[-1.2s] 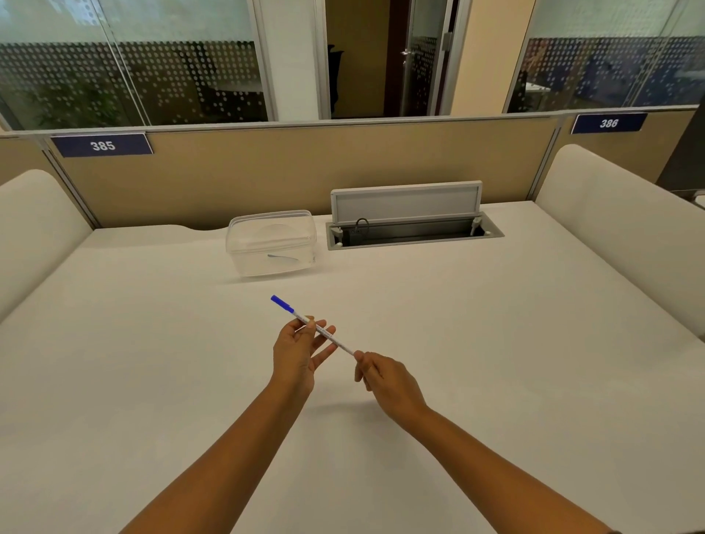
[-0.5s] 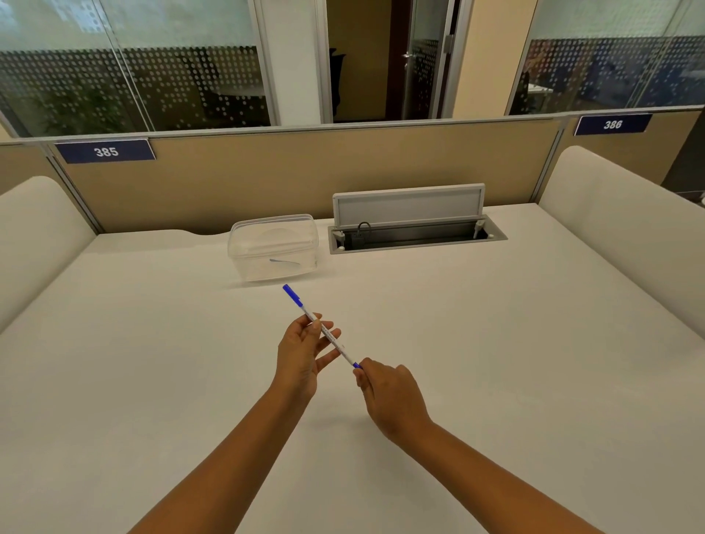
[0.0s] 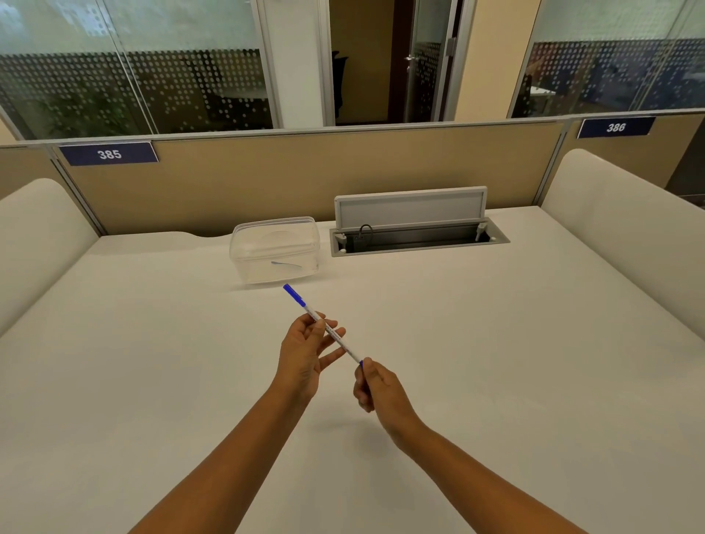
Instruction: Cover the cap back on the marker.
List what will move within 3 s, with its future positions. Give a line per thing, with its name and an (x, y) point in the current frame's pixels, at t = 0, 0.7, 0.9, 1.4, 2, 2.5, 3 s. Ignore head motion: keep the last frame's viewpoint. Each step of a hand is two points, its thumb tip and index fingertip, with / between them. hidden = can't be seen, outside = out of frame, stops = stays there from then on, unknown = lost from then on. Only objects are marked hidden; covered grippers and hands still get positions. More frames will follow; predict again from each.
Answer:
white marker with blue cap: (325, 326) (330, 348) (324, 346) (327, 348) (332, 334) (340, 359) (357, 374)
left hand: (322, 319)/(326, 313) (326, 339)/(324, 336) (320, 338)/(321, 336) (324, 339)/(326, 336) (327, 327)/(331, 321) (339, 346)/(339, 344) (337, 375)/(338, 364)
right hand: (364, 359)/(353, 383) (343, 394)/(344, 378) (350, 388)/(357, 379) (356, 384)/(358, 386) (365, 367)/(359, 387) (350, 383)/(353, 386) (360, 394)/(375, 396)

